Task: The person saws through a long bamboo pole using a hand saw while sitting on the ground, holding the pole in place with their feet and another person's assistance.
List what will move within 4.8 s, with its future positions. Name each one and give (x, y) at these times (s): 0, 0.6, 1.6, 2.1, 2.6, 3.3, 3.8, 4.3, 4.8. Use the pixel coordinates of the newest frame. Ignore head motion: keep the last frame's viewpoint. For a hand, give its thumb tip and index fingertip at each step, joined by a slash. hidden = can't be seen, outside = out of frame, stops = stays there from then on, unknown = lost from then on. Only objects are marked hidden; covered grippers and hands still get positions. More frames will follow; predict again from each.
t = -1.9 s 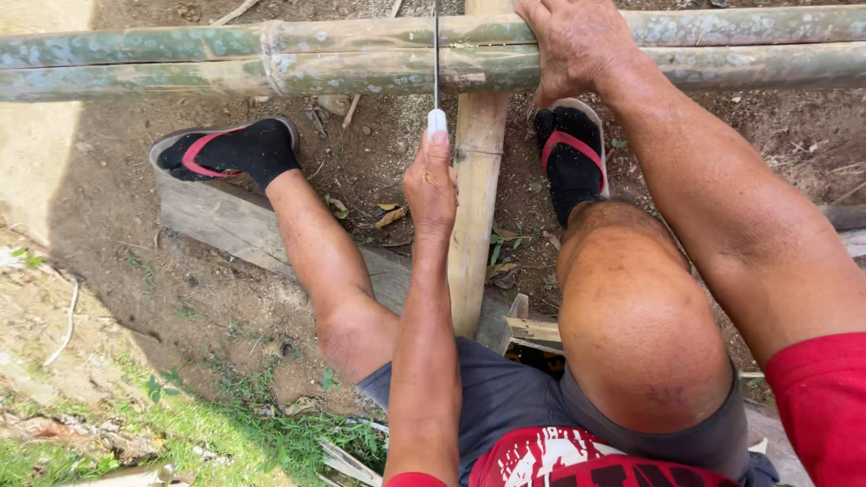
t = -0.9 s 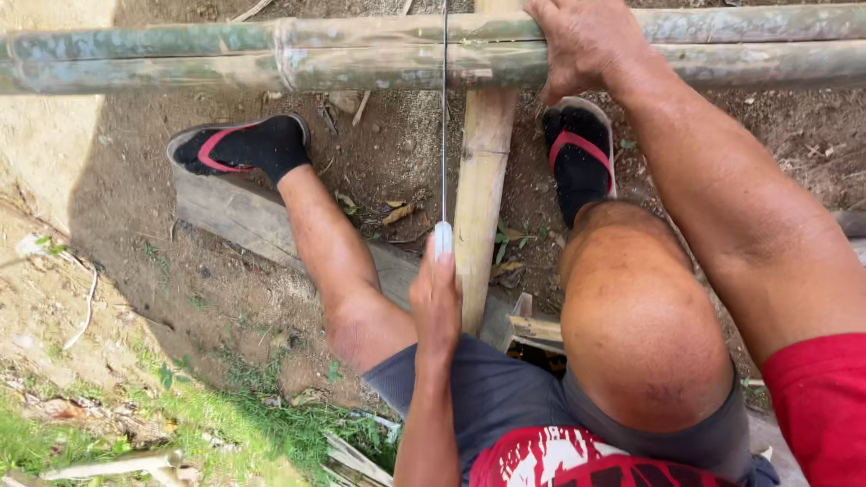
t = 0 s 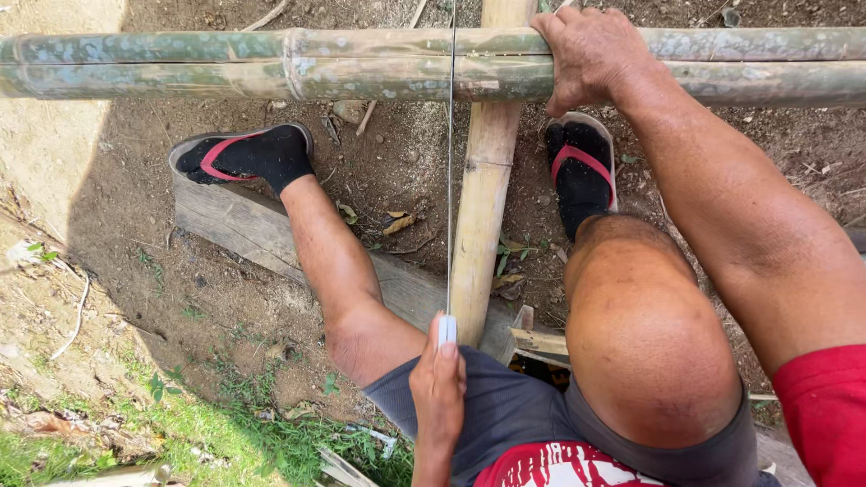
hand saw with black and white handle: (449, 230) (452, 137) (449, 119) (449, 119) (449, 119) (449, 119) (450, 106) (452, 99) (446, 248)
long green bamboo pole: (460, 64) (461, 62) (461, 74) (510, 80) (517, 85) (476, 90) (471, 81) (466, 70) (475, 63)
left hand: (444, 333)/(439, 305) (450, 236)/(450, 215) (292, 176)/(274, 154) unknown
right hand: (556, 116)/(540, 22) (558, 119)/(543, 22) (547, 119)/(522, 31) (560, 108)/(570, 69) (559, 112)/(576, 80) (559, 120)/(578, 85) unknown

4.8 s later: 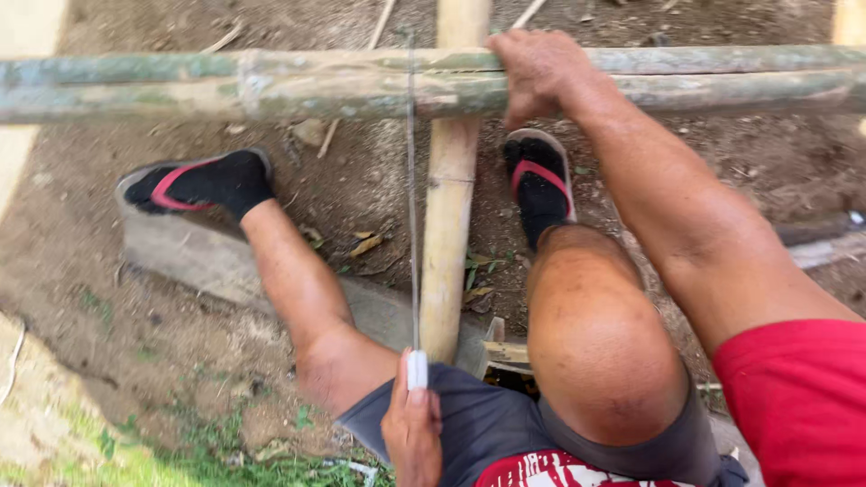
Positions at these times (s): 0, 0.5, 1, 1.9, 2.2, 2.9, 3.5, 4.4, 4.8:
hand saw with black and white handle: (414, 264) (408, 92) (409, 141) (415, 240) (412, 157) (412, 194) (414, 261) (412, 220) (411, 142)
left hand: (414, 386)/(408, 353) (409, 172)/(405, 160) (413, 241)/(407, 217) (414, 359)/(405, 330) (415, 246)/(407, 225) (414, 297)/(409, 272) (417, 370)/(405, 341) (412, 330)/(404, 303) (415, 236)/(409, 213)

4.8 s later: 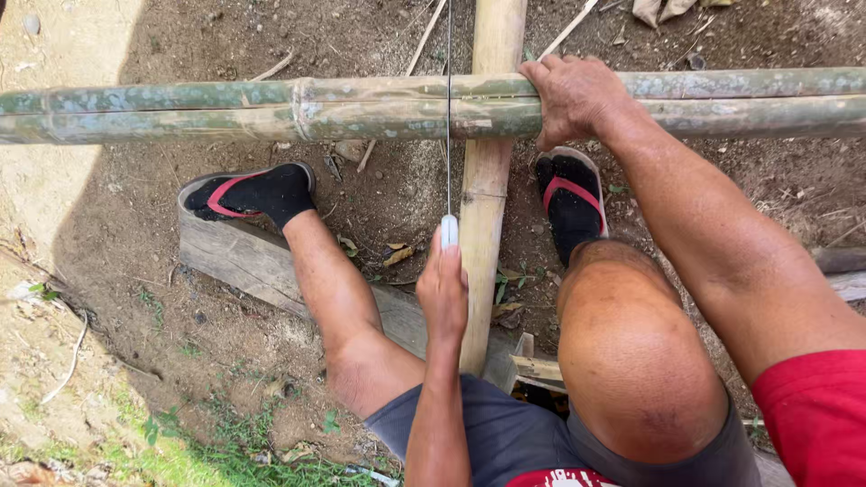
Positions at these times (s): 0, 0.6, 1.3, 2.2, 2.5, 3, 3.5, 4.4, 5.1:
hand saw with black and white handle: (449, 160) (449, 118) (443, 134) (442, 131) (445, 148) (446, 243) (447, 152) (447, 177) (453, 146)
long green bamboo pole: (459, 106) (460, 104) (456, 116) (464, 110) (466, 128) (459, 125) stops
left hand: (450, 248)/(444, 226) (451, 188)/(443, 170) (446, 203)/(438, 185) (450, 200)/(434, 183) (451, 223)/(437, 200) (445, 349)/(432, 320) (448, 224)/(440, 202) (449, 274)/(441, 250) (453, 239)/(444, 220)
right hand: (546, 155)/(527, 72) (551, 152)/(534, 65) (542, 154)/(522, 72) (534, 113)/(515, 62) (537, 159)/(516, 90) (537, 157)/(515, 92) (548, 154)/(519, 90) (543, 148)/(520, 80) (546, 147)/(525, 82)

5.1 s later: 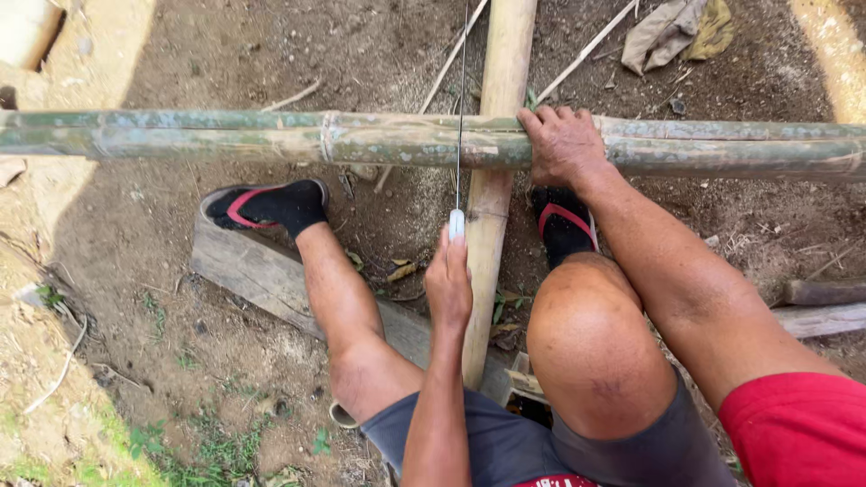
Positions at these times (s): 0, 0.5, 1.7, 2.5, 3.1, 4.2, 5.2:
hand saw with black and white handle: (459, 160) (454, 178) (468, 125) (455, 148) (454, 277) (459, 143) (453, 255)
long green bamboo pole: (468, 141) (472, 139) (622, 142) (467, 141) (469, 138) (470, 130) (464, 132)
left hand: (455, 243)/(448, 228) (450, 270)/(448, 261) (454, 204)/(461, 213) (457, 206)/(450, 194) (447, 381)/(440, 353) (459, 217)/(452, 203) (450, 358)/(444, 333)

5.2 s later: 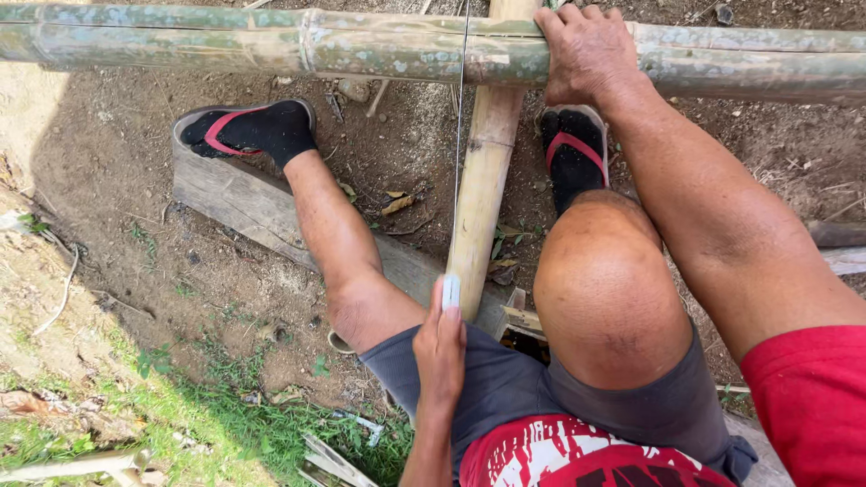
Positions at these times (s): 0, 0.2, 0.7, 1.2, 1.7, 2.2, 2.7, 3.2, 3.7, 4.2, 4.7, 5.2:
hand saw with black and white handle: (456, 196) (453, 217) (462, 146) (465, 76) (454, 240) (462, 115) (463, 71) (465, 63) (461, 157) (456, 189) (466, 76) (458, 158)
left hand: (448, 304)/(443, 278) (447, 314)/(439, 289) (455, 248)/(448, 224) (464, 150)/(456, 133) (445, 348)/(436, 318) (457, 210)/(449, 189) (456, 156)/(461, 148) (463, 141)/(464, 134) (448, 250)/(450, 234) (448, 290)/(450, 271) (462, 159)/(473, 164) (450, 241)/(455, 237)

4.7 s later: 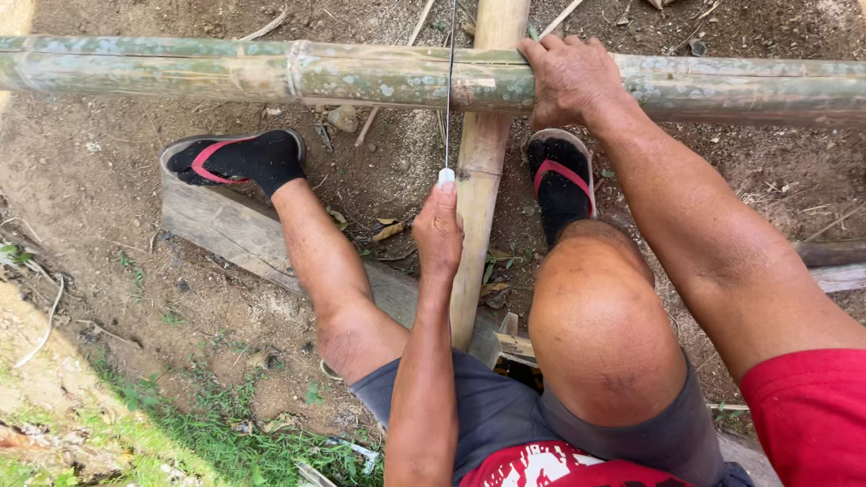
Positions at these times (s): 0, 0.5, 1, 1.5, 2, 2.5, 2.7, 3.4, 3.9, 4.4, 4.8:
hand saw with black and white handle: (448, 115) (443, 193) (440, 213) (452, 91) (445, 177) (444, 215) (440, 230) (438, 251) (448, 198) (444, 248) (442, 233)
long green bamboo pole: (461, 78) (456, 86) (459, 80) (465, 77) (460, 76) (458, 79) (458, 76) (457, 76) (470, 138) (483, 191) (460, 208)
left hand: (447, 195)/(458, 198) (438, 276)/(443, 270) (437, 311)/(447, 303) (444, 167)/(459, 188) (440, 264)/(448, 260) (441, 312)/(450, 303) (436, 317)/(443, 304) (434, 339)/(443, 326) (448, 247)/(444, 239) (451, 288)/(463, 280) (452, 271)/(462, 262)
right hand: (537, 140)/(524, 51) (538, 132)/(521, 52) (538, 131)/(522, 52) (539, 132)/(523, 50) (540, 132)/(525, 49) (540, 131)/(525, 47) (541, 127)/(524, 45) (540, 128)/(523, 46) (540, 173)/(517, 108) (615, 301)/(611, 249) (639, 328)/(651, 269)

